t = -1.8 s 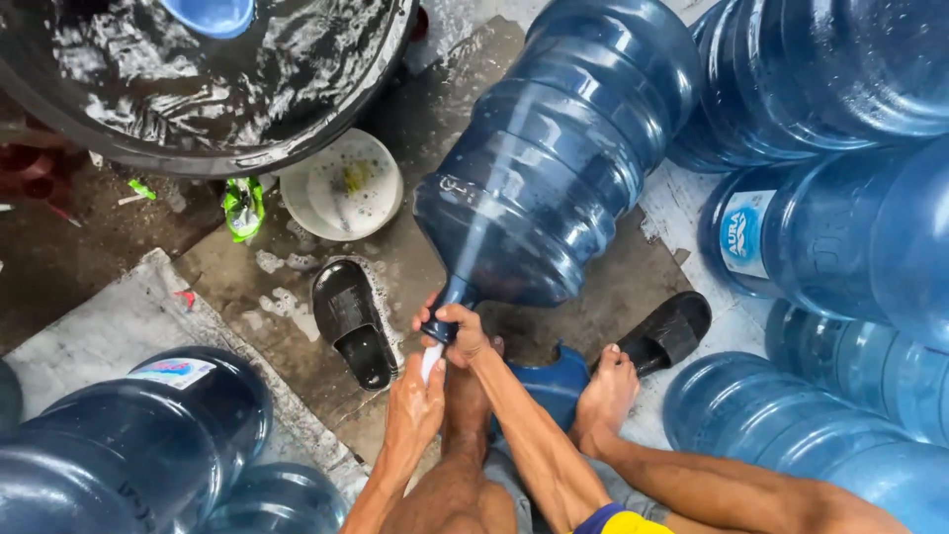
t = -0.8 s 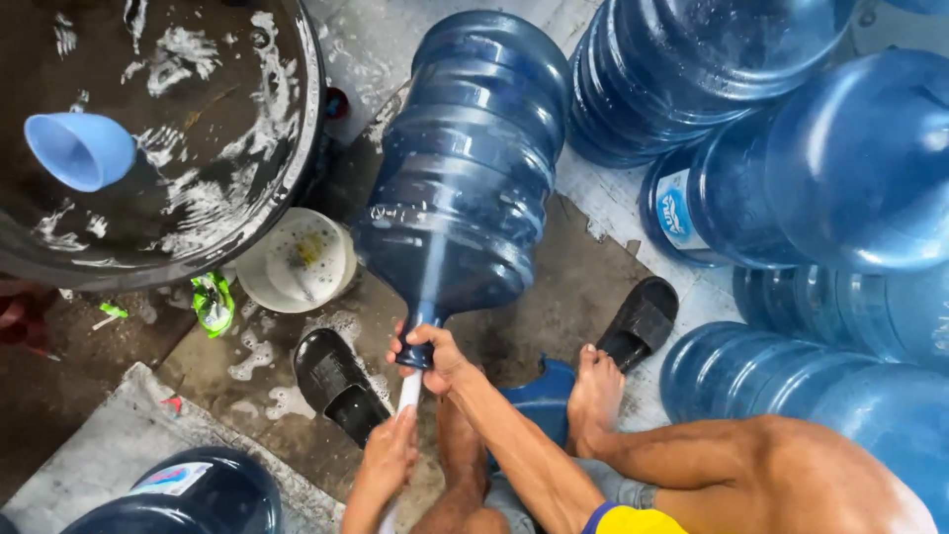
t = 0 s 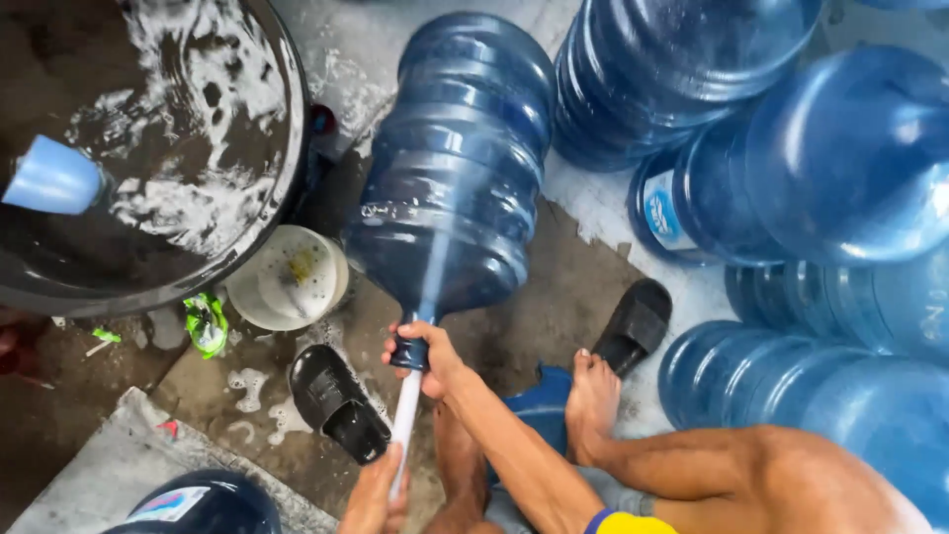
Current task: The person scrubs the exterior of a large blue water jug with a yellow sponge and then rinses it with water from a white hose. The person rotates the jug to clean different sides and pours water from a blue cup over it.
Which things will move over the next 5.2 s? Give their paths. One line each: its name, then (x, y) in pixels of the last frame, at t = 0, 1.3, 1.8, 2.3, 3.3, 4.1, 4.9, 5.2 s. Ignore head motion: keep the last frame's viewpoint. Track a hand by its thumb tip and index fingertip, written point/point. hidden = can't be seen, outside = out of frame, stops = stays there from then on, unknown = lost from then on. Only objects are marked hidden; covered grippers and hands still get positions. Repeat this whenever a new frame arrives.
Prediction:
large blue water jug: (451, 175) (439, 156) (429, 154) (436, 161) (459, 150) (449, 148) (450, 140) (449, 138)
long white scrubbing rod: (409, 395) (413, 332) (405, 334) (414, 362) (417, 389) (406, 373) (409, 382) (400, 366)
left hand: (397, 439)/(401, 478) (412, 374)/(413, 399) (406, 377)/(401, 396) (406, 376)/(414, 408) (404, 415)/(413, 460) (402, 416)/(411, 444) (402, 407)/(409, 449) (403, 414)/(397, 443)
right hand: (399, 326)/(392, 326) (402, 326)/(398, 320) (389, 326)/(390, 329) (394, 324)/(394, 322) (416, 314)/(406, 307) (407, 304)/(397, 305) (400, 300)/(396, 299) (399, 294)/(395, 294)

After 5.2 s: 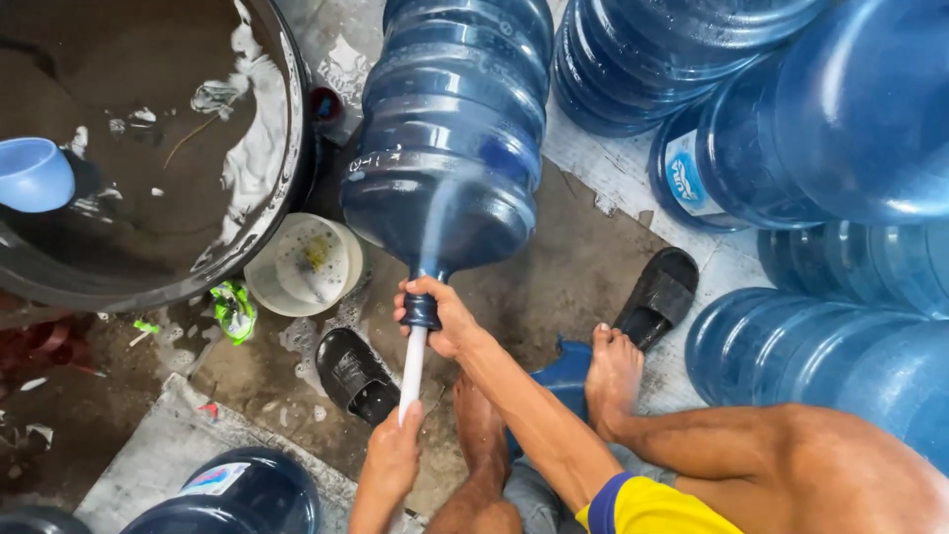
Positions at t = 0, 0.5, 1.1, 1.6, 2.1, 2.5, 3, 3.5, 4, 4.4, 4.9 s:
large blue water jug: (449, 125) (447, 125) (433, 133) (415, 124) (426, 125) (449, 138) (428, 133) (421, 126) (434, 128) (439, 135) (448, 161)
long white scrubbing rod: (414, 359) (424, 377) (419, 383) (427, 383) (419, 353) (428, 381) (414, 364) (417, 365) (420, 349) (435, 358) (433, 359)
left hand: (418, 406)/(413, 434) (419, 406)/(424, 439) (418, 413)/(423, 447) (420, 391)/(430, 428) (434, 373)/(421, 384) (446, 401)/(433, 413) (432, 397)/(426, 413) (442, 378)/(429, 389) (434, 373)/(424, 379) (449, 375)/(447, 378) (441, 371)/(437, 379)
right hand: (407, 288)/(404, 288) (408, 292)/(406, 291) (397, 300)/(399, 309) (393, 296)/(406, 301) (399, 301)/(400, 301) (400, 308)/(423, 314) (397, 302)/(403, 305) (396, 296)/(404, 303) (403, 294)/(409, 303) (410, 306)/(423, 309) (424, 322)/(430, 327)

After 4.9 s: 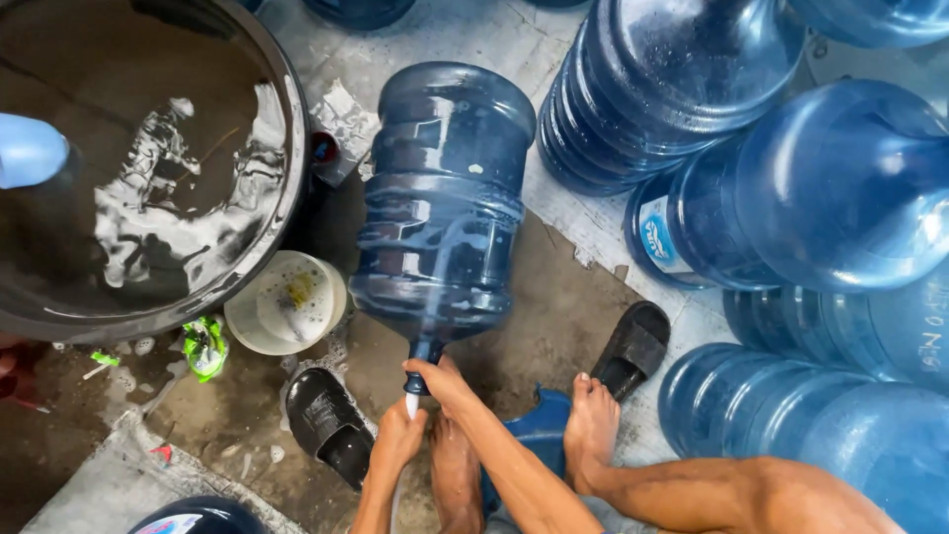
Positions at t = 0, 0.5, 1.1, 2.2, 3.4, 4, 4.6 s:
large blue water jug: (442, 208) (433, 204) (434, 211) (438, 177) (437, 197) (441, 207) (438, 218)
long white scrubbing rod: (412, 400) (416, 464) (417, 476) (408, 424) (408, 431) (409, 439) (402, 439)
left hand: (419, 414)/(415, 422) (428, 396)/(388, 370) (438, 381)/(393, 368) (415, 470)/(411, 504) (418, 475)/(418, 490) (414, 475)/(416, 484) (408, 476)/(407, 483)
right hand: (406, 362)/(413, 368) (503, 318)/(500, 303) (502, 280)/(507, 271) (395, 352)/(398, 355) (393, 359)/(403, 363) (399, 377)/(400, 383) (390, 375)/(390, 383)

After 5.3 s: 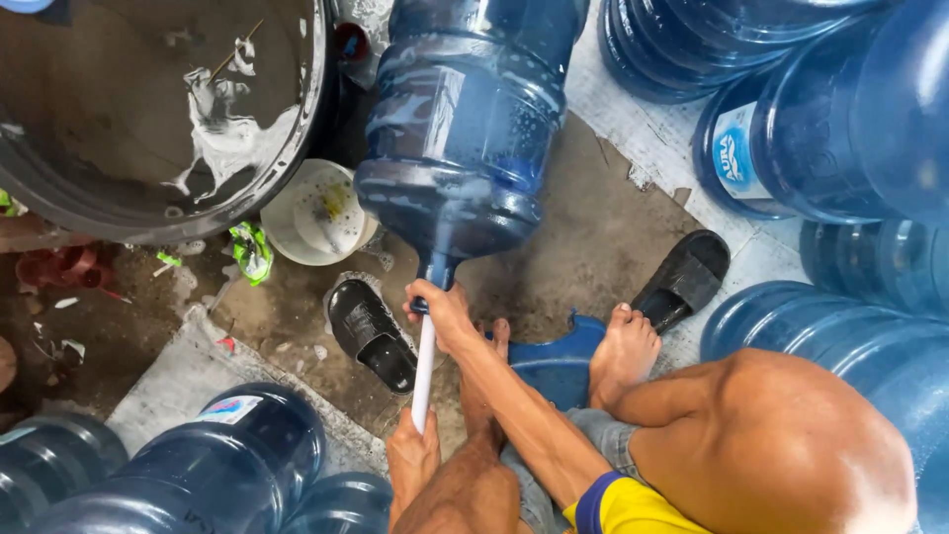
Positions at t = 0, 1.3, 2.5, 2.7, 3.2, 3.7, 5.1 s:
large blue water jug: (466, 113) (469, 98) (462, 74) (452, 63) stops
long white scrubbing rod: (424, 368) (425, 346) (441, 338) (436, 327) (440, 322) (427, 307) (431, 304)
left hand: (433, 411)/(423, 428) (432, 395)/(424, 399) (450, 378)/(443, 390) (443, 364)/(444, 374) (432, 328)/(442, 368) (432, 336)/(438, 372) (444, 332)/(442, 342)
right hand: (408, 287)/(414, 292) (418, 268)/(412, 273) (427, 250)/(443, 252) (417, 254)/(417, 253) (420, 251)/(419, 250) (417, 248)/(416, 247) (419, 246)/(419, 243)

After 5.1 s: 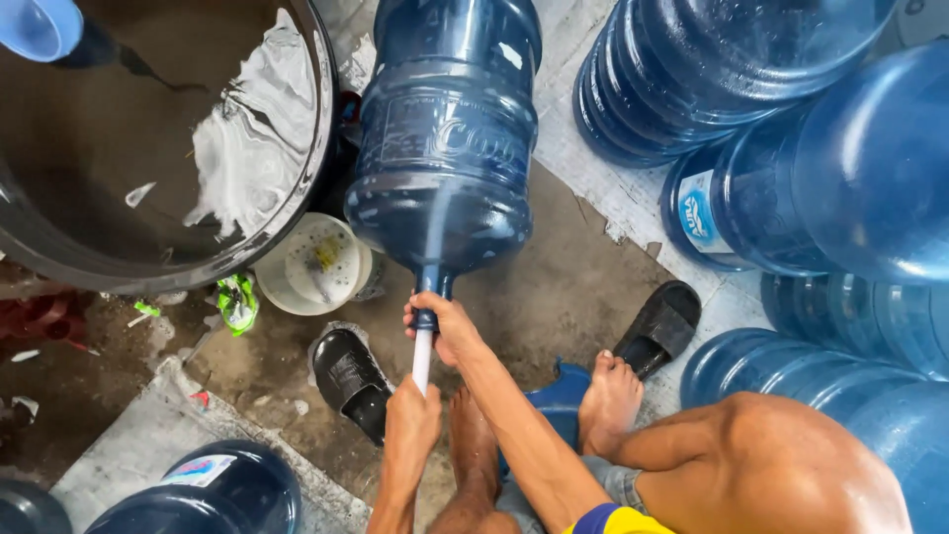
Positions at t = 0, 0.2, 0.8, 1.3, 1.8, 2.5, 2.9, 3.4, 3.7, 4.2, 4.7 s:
large blue water jug: (448, 133) (444, 130) (447, 132) (445, 140) (452, 155) (458, 148) (461, 146) (463, 149) (461, 148) (447, 151) (449, 152)
long white scrubbing rod: (423, 356) (424, 366) (426, 362) (426, 371) (433, 393) (434, 390) (440, 385) (434, 389) (432, 378) (429, 399) (428, 387)
left hand: (435, 385)/(433, 395) (442, 388)/(431, 397) (444, 405)/(437, 408) (442, 407)/(436, 415) (447, 427)/(438, 442) (451, 434)/(437, 439) (454, 429)/(438, 431) (439, 434)/(442, 438) (439, 414)/(439, 427) (441, 446)/(436, 457) (438, 427)/(433, 437)
right hand: (413, 299)/(412, 296) (410, 298)/(409, 296) (415, 298)/(414, 296) (414, 302)/(413, 297) (418, 317)/(416, 310) (425, 314)/(421, 305) (435, 323)/(431, 313) (432, 319)/(426, 310) (427, 317)/(423, 307) (415, 316)/(414, 308) (412, 319)/(413, 314)

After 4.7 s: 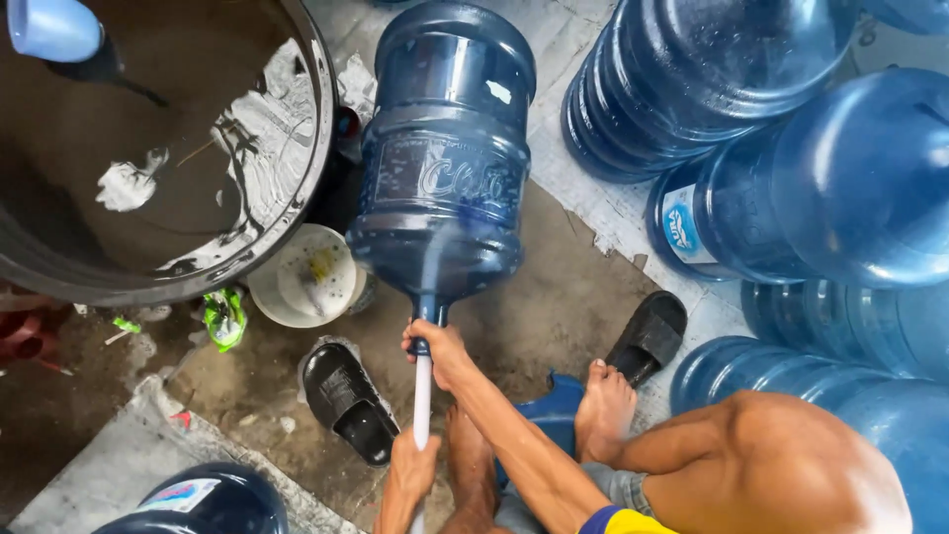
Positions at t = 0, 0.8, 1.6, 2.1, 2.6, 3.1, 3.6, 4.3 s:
large blue water jug: (443, 163) (446, 165) (450, 153) (454, 155) (456, 157) (456, 147) (448, 148) (457, 147)
long white scrubbing rod: (423, 398) (434, 391) (423, 377) (422, 374) (423, 367) (426, 384) (407, 377) (413, 399)
left hand: (434, 438)/(429, 449) (446, 420)/(443, 429) (439, 400)/(428, 401) (439, 400)/(430, 401) (440, 394)/(437, 393) (446, 422)/(431, 418) (418, 427)/(412, 426) (427, 457)/(415, 459)
right hand: (409, 328)/(408, 323) (418, 334)/(421, 338) (407, 318)/(407, 322) (409, 316)/(408, 319) (412, 315)/(411, 313) (410, 312)/(408, 312) (404, 311)/(403, 315) (409, 306)/(406, 307)

